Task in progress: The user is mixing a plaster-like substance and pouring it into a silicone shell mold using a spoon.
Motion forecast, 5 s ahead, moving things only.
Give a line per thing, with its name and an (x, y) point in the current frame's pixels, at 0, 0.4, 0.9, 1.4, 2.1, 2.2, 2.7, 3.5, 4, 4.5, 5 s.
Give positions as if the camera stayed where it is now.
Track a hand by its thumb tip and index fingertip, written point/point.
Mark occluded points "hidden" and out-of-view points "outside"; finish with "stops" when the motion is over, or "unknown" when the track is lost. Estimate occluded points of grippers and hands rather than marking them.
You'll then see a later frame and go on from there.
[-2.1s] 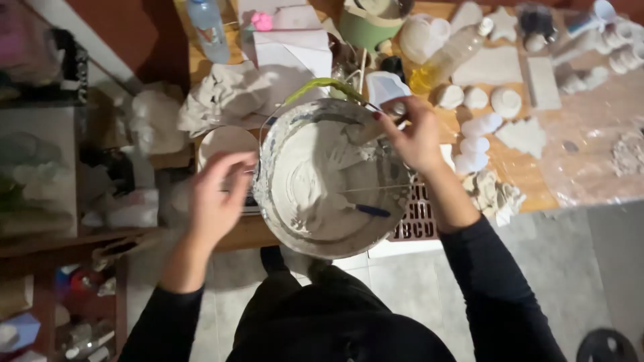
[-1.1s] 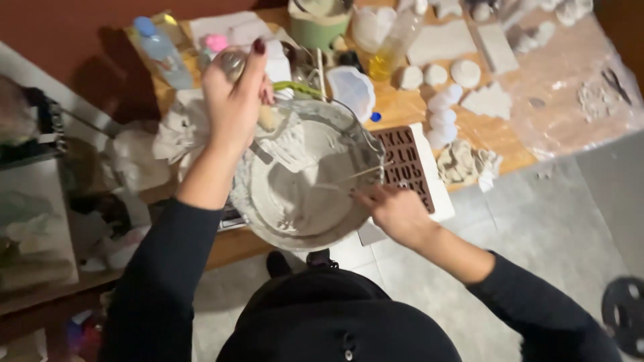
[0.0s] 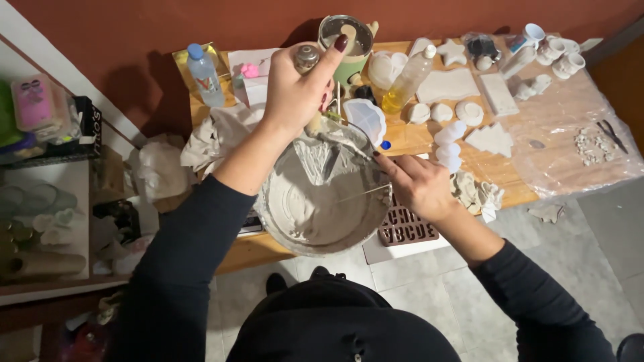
trowel with wooden handle: (315, 128) (321, 131) (330, 138) (310, 117) (312, 124) (318, 119) (328, 116) (334, 123) (328, 118) (317, 112) (355, 146)
spoon with blue handle: (360, 149) (351, 154) (351, 167) (350, 203) (378, 172) (373, 154) (380, 187) (364, 202) (372, 190) (356, 203) (371, 224)
left hand: (341, 44)/(327, 78) (349, 51)/(334, 84) (369, 72)/(347, 104) (339, 61)/(314, 67) (297, 18)/(281, 46) (304, 12)/(289, 36) (333, 16)/(314, 37) (342, 33)/(334, 48) (334, 28)/(317, 42) (311, 16)/(298, 35) (363, 141)/(352, 138)
right hand: (397, 178)/(378, 155) (385, 187)/(369, 165) (373, 182)/(352, 160) (373, 218)/(358, 204) (415, 184)/(410, 172) (409, 170)/(404, 156) (406, 200)/(395, 187) (397, 208)/(376, 194) (404, 200)/(390, 188) (384, 221)/(366, 207) (387, 236)/(384, 234)

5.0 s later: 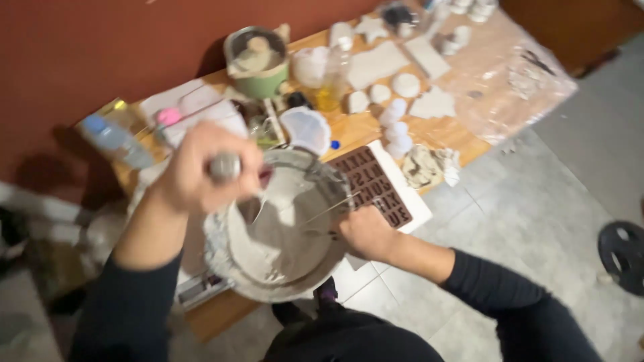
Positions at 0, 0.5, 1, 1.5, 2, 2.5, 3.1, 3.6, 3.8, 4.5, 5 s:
trowel with wooden handle: (245, 193) (496, 207) (596, 138) (574, 85) (548, 89) (546, 92) (523, 74) stops
spoon with blue handle: (327, 233) (521, 225) (639, 199) outside (623, 152) (614, 149) (608, 139) (551, 147) (527, 167) (428, 173) (369, 143)
left hand: (256, 182)/(243, 183) (551, 321)/(543, 310) (572, 205)/(574, 202) (571, 120)/(571, 120) (546, 109)/(549, 112) (526, 105)/(531, 110) (568, 146)/(580, 139) (507, 254)/(504, 246) (487, 304)/(480, 292) outside (297, 243)/(296, 234)
right hand: (346, 239)/(344, 236) (530, 254)/(518, 255) (624, 214)/(618, 215) (631, 184)/(624, 182) (615, 163)/(609, 162) (607, 162)/(601, 161) (602, 152)/(596, 152) (556, 165)/(552, 166) (536, 187)/(531, 190) (449, 192)/(445, 190) (389, 161)/(384, 155)

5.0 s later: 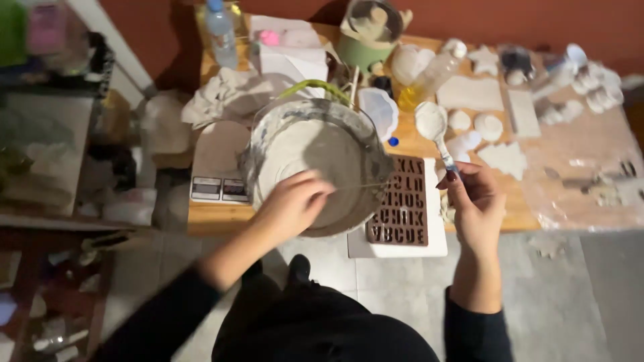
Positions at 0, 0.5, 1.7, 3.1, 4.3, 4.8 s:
plaster bucket with green handle: (315, 167) (315, 167) (315, 167) (315, 167) (315, 167) (348, 170)
spoon with blue handle: (442, 148) (449, 226) (355, 199) (576, 316) (406, 157) (368, 167)
thin wooden skewer: (357, 186) (378, 161) (343, 115) (507, 192) hidden (491, 135)
left hand: (324, 198)/(328, 191) (359, 168)/(363, 168) (338, 120)/(339, 131) (497, 208)/(497, 207) (389, 179)/(393, 146) (309, 136)/(315, 118)
right hand: (451, 174)/(449, 166) (451, 252)/(453, 245) (372, 212)/(369, 203) (579, 339)/(578, 333) (424, 177)/(422, 165) (385, 168)/(389, 174)

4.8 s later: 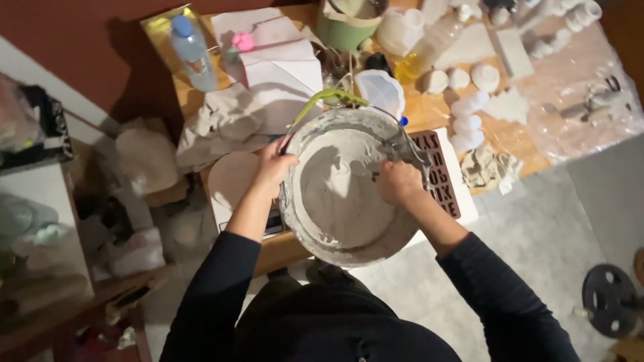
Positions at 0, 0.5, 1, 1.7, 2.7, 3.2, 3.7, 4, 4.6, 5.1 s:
plaster bucket with green handle: (350, 187) (358, 191) (362, 196) (360, 200) (362, 201) (363, 202) (367, 202) (369, 206) (373, 210) (370, 204)
spoon with blue handle: (366, 175) (367, 169) (347, 196) (341, 210) (355, 193) (339, 214) (363, 181) (364, 185) (369, 189) (361, 211)
left hand: (300, 160)/(300, 138) (313, 163)/(325, 137) (314, 169)/(326, 144) (313, 170)/(327, 145) (320, 173)/(332, 149) (327, 175)/(337, 150) (329, 178)/(341, 151) (334, 183)/(348, 155) (340, 188)/(355, 158) (332, 181)/(344, 151)
right hand: (384, 174)/(388, 177) (380, 179)/(375, 164) (367, 212)/(353, 189) (356, 226)/(342, 203) (365, 210)/(356, 187) (357, 231)/(345, 213) (373, 199)/(368, 180) (374, 204)/(371, 184) (377, 206)/(374, 187) (368, 222)/(365, 213)

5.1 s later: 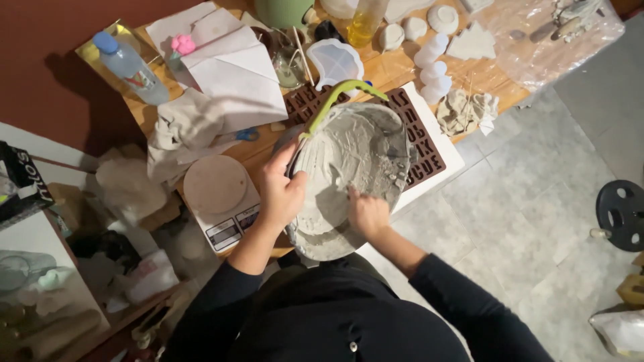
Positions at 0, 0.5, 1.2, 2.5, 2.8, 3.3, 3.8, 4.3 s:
spoon with blue handle: (346, 189) (343, 189) (331, 210) (335, 228) (342, 209) (341, 187) (339, 171) (338, 183)
right hand: (355, 198)/(350, 189) (353, 197)/(350, 190) (341, 215)/(333, 213) (350, 221)/(344, 218) (349, 216)/(348, 213) (351, 201)/(348, 184) (350, 186)/(343, 166) (355, 194)/(344, 176)

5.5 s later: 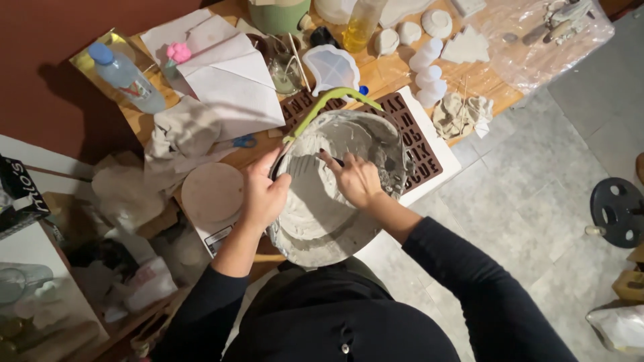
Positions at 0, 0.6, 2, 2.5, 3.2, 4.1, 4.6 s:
plaster bucket with green handle: (337, 187) (340, 189) (344, 189) (335, 189) (337, 188) (337, 184) (315, 178)
spoon with blue handle: (322, 156) (348, 161) (324, 193) (332, 195) (328, 206) (323, 212) (336, 206)
left hand: (284, 171)/(288, 143) (292, 173)/(297, 144) (301, 187)/(305, 154) (281, 181)/(280, 151) (289, 180)/(290, 150) (285, 178)/(283, 147) (252, 181)/(246, 145)
right hand: (346, 172)/(322, 150) (356, 175)/(354, 157) (332, 206)/(325, 188) (344, 203)/(339, 197) (336, 208)/(336, 213) (335, 219)/(329, 214) (345, 217)/(349, 207)

